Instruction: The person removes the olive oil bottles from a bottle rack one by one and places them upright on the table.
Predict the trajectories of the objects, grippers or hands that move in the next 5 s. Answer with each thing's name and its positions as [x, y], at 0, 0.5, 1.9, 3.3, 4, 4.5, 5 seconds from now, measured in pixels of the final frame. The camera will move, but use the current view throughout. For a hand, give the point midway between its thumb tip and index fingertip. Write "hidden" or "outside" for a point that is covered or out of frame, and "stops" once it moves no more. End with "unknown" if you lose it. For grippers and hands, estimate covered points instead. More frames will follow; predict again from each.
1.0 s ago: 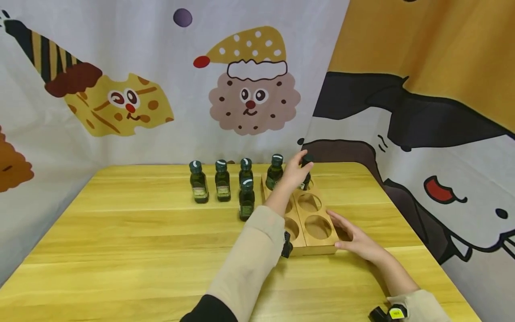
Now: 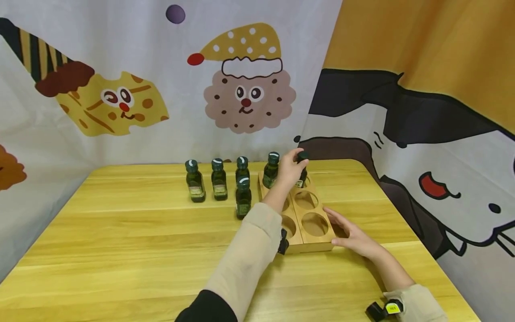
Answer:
dark olive oil bottle with plain green cap: [301, 172] [304, 166] [266, 147] [216, 175] [217, 195] [217, 202] [217, 204]
left hand: [308, 153] [313, 143] [272, 118] [216, 149] [217, 176] [218, 184] [218, 187]

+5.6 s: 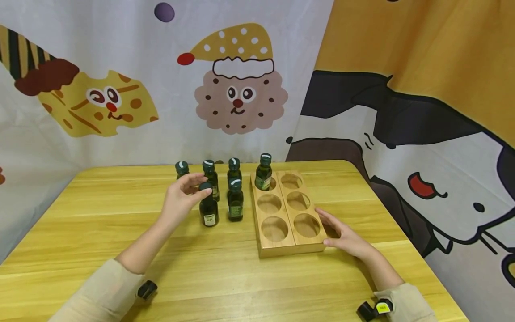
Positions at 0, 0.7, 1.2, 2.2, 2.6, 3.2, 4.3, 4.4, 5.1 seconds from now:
green olive oil bottle with white-marked cap: [264, 173] [264, 173] [264, 173] [265, 173] [265, 173] [268, 167] [271, 159] [269, 158] [237, 156]
left hand: [209, 182] [254, 162] [270, 151] [268, 154] [269, 155] [273, 147] [279, 133] [277, 131] [242, 127]

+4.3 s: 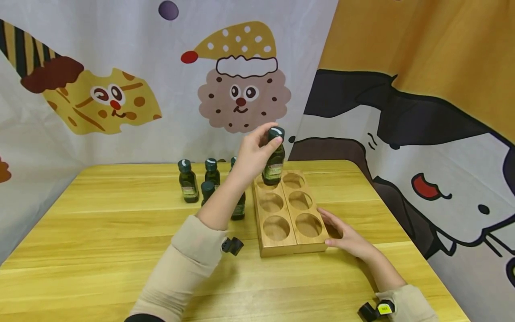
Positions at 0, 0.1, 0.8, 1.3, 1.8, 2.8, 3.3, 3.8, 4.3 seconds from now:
green olive oil bottle with white-marked cap: [274, 158] [271, 157] [240, 155] [212, 159] [189, 163] [180, 187] [182, 199] [184, 205] [184, 206]
left hand: [282, 132] [280, 130] [245, 126] [215, 128] [189, 131] [178, 163] [181, 179] [185, 185] [184, 187]

